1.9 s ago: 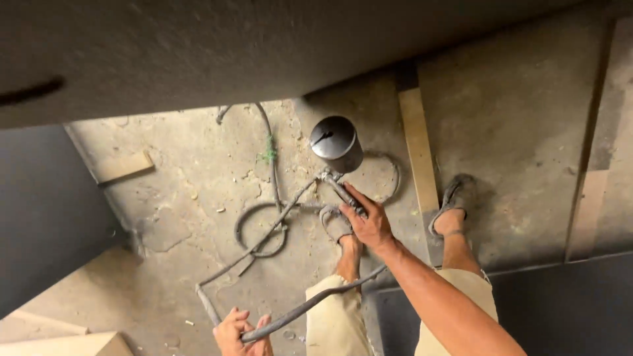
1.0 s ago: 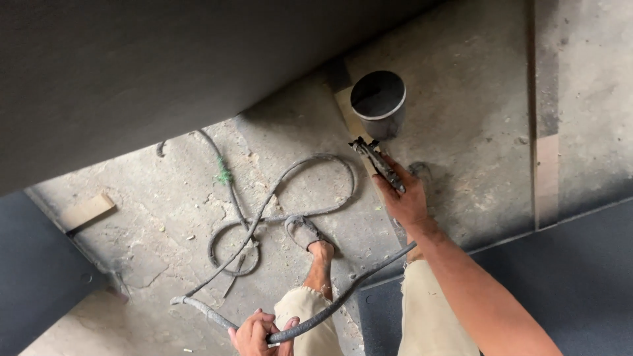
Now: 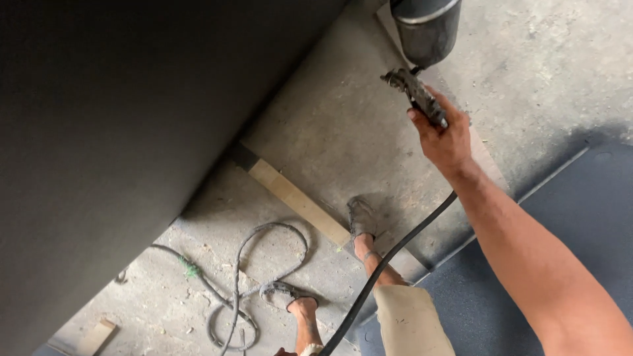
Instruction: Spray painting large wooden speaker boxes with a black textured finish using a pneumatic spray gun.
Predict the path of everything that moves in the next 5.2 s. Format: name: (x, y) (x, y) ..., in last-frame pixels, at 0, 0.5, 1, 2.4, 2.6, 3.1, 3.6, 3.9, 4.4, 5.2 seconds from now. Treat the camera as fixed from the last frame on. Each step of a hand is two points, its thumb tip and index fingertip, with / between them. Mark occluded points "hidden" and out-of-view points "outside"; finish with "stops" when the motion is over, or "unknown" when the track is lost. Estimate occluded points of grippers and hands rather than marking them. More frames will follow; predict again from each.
metal spray gun with paint cup: (415, 71) (511, 4) (460, 28) (202, 287) (176, 313) (198, 295) (284, 219) (340, 165) (425, 73) (401, 105)
long grey air hose: (351, 314) (356, 300) (333, 336) outside outside outside outside (312, 323) (349, 292) (373, 302)
left hand: (310, 301)/(307, 301) (295, 301)/(295, 293) (307, 300)/(306, 308) outside outside outside (280, 351)/(274, 355) (327, 314)/(317, 321) (367, 284)/(354, 293) (387, 290)/(377, 302)
right hand: (411, 111)/(423, 88) (494, 16)/(509, 1) (448, 56)/(462, 36) (216, 322)/(220, 298) (193, 346)/(191, 324) (217, 332)/(219, 305) (302, 261)/(303, 237) (351, 215)/(355, 185) (425, 121)/(434, 95) outside

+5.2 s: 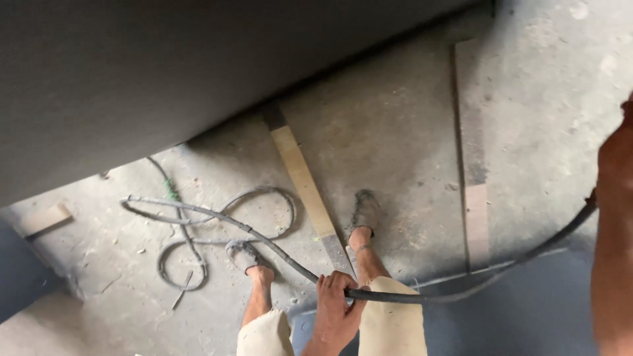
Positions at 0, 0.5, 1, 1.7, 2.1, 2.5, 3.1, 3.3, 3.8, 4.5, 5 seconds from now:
metal spray gun with paint cup: (465, 132) (443, 144) (274, 193) (114, 244) (195, 215) (323, 179) (518, 125) (595, 102) outside (397, 161) (288, 205)
long grey air hose: (348, 293) (271, 311) (195, 340) outside (186, 347) (232, 330) (294, 306) (307, 301) (344, 311) outside outside
left hand: (366, 288)/(352, 294) (284, 306)/(275, 312) (204, 335)/(205, 331) (154, 352)/(168, 341) (186, 338)/(196, 331) (237, 321)/(240, 325) (302, 300)/(294, 308) (317, 293)/(309, 304) (351, 319)/(352, 330) (226, 341)/outside outside
right hand: outside/(627, 98) (426, 186)/(439, 175) (276, 241)/(286, 218) (128, 290)/(129, 266) (200, 263)/(210, 238) (312, 238)/(332, 209) (479, 173)/(499, 159) (546, 144)/(562, 139) outside (385, 210)/(394, 201) (293, 266)/(297, 248)

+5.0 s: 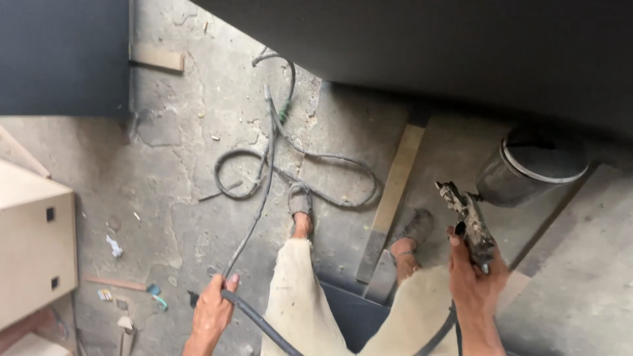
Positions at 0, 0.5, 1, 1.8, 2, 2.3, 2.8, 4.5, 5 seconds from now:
metal spray gun with paint cup: (487, 198) (528, 198) (553, 199) (533, 214) (523, 235) (517, 242) outside (602, 229) (450, 196)
long grey air hose: (226, 294) (320, 220) (301, 189) (191, 237) (155, 256) (233, 232) (295, 194) hidden (181, 260)
left hand: (239, 275)/(227, 294) (316, 209)/(314, 208) (302, 186)/(293, 174) (192, 220)/(183, 217) (161, 238)/(159, 236) (244, 280)/(239, 276) (344, 242)/(337, 242) unknown

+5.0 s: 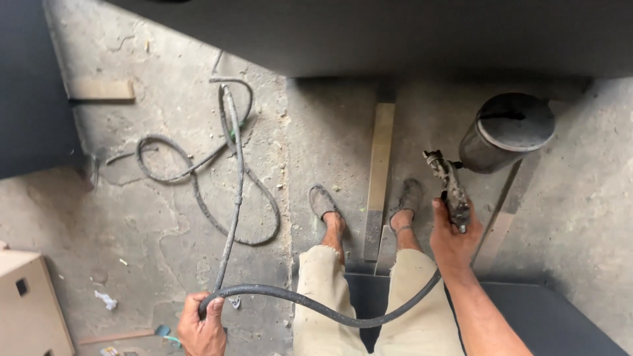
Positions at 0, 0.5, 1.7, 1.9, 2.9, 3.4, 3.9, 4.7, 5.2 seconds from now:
metal spray gun with paint cup: (465, 164) (331, 152) (620, 184) outside outside (540, 170) (399, 151) (500, 167) outside
long grey air hose: (213, 296) (178, 302) (369, 290) (388, 267) (424, 274) (383, 268) (329, 267) (367, 272) (409, 276)
left hand: (218, 298)/(213, 301) (177, 307)/(185, 306) (381, 320)/(376, 284) (440, 326)/(408, 312) (444, 284)/(427, 276) (397, 264)/(386, 264) (343, 265)/(335, 245) (383, 275)/(374, 257) (429, 281)/(412, 275)
right hand: (438, 203)/(446, 196) (317, 197)/(331, 176) (581, 219)/(601, 204) outside outside (513, 221)/(533, 197) (392, 204)/(401, 179) (479, 218)/(498, 194) (607, 223)/outside

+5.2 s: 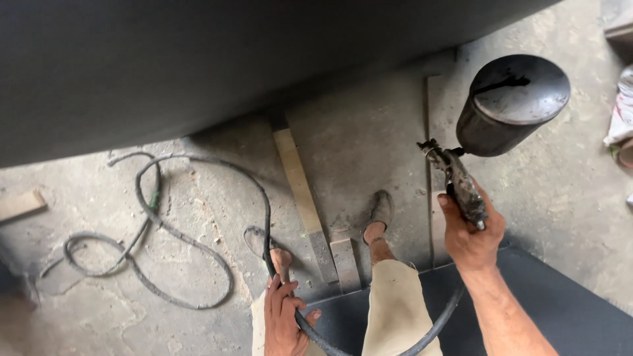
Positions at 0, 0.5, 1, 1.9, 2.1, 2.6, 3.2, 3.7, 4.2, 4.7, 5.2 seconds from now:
metal spray gun with paint cup: (465, 150) (617, 117) outside (323, 181) (239, 205) (70, 250) (312, 188) (532, 138) outside outside outside
long grey air hose: (297, 312) (324, 298) (340, 294) outside outside outside outside (291, 355) (343, 322) (350, 321) outside
left hand: (317, 310)/(302, 309) (349, 294)/(331, 301) (362, 292)/(345, 295) outside outside outside outside (310, 341)/(294, 346) (370, 321)/(349, 321) (369, 326)/(358, 325) outside
right hand: (444, 199)/(462, 179) (568, 147)/(580, 148) outside (326, 233)/(335, 217) (253, 249)/(257, 239) (110, 293)/(95, 267) (309, 254)/(327, 212) (496, 189)/(517, 165) outside outside (572, 185)/(602, 167)

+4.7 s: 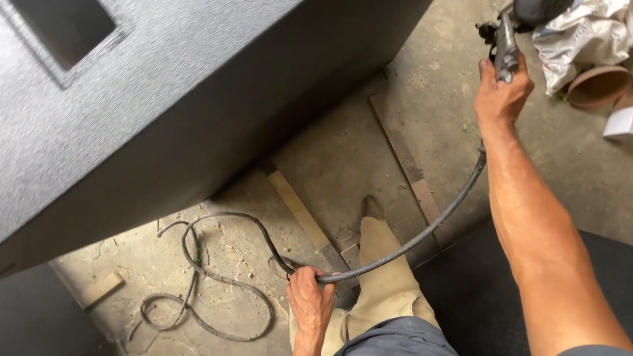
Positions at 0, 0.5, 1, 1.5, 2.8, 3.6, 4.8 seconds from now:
metal spray gun with paint cup: (510, 32) (408, 106) (283, 181) (156, 269) (377, 135) (566, 14) (186, 249)
long grey air hose: (316, 278) (275, 321) outside outside (264, 330) (310, 293) outside
left hand: (332, 279)/(321, 279) (289, 309)/(276, 322) outside outside (278, 317)/(264, 326) (339, 300)/(317, 294) outside
right hand: (488, 57)/(498, 55) (396, 146)/(410, 130) (289, 223)/(300, 201) (179, 295)/(170, 279) (370, 178)/(386, 159) (528, 42)/(550, 40) (209, 287)/(206, 260)

